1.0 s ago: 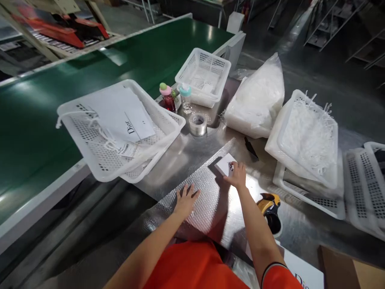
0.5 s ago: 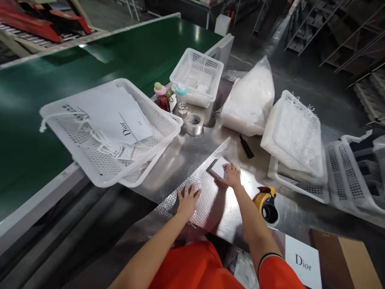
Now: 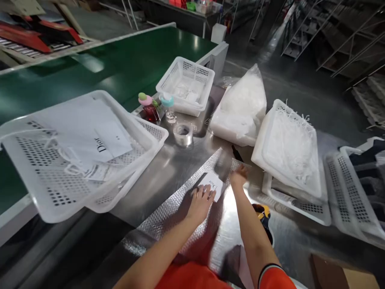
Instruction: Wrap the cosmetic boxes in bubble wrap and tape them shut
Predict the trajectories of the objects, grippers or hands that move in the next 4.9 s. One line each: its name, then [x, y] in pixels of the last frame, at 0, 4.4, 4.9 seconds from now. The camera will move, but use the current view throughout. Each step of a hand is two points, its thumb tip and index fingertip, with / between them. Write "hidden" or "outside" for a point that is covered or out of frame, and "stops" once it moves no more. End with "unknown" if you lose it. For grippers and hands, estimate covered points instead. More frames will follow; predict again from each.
small white cosmetic box: [211, 185] [205, 196] [193, 207]
bubble wrap sheet: [192, 209] [186, 222] [179, 232]
right hand: [235, 170]/[238, 166] [209, 203]/[209, 193] [193, 227]/[194, 210]

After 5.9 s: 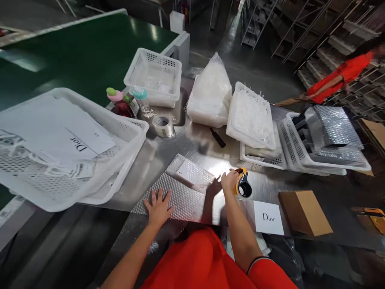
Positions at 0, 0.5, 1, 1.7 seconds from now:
bubble wrap sheet: [179, 195] [179, 195] [179, 195] [170, 200]
black utility knife: [218, 138] [215, 132] [197, 166] [170, 182]
left hand: [171, 205]/[169, 191] [167, 203]/[171, 187] [169, 193]/[167, 179] [166, 195]/[162, 179]
right hand: [226, 172]/[230, 170] [219, 138]/[218, 135] [197, 171]/[196, 168] [174, 185]/[177, 184]

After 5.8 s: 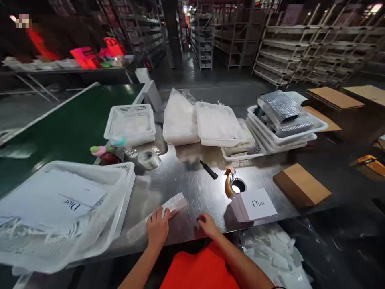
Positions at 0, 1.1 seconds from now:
yellow tape dispenser: [235, 184] [223, 170]
left hand: [165, 215]/[168, 209] [156, 224]/[164, 211]
right hand: [200, 221]/[197, 220] [220, 175]/[221, 177]

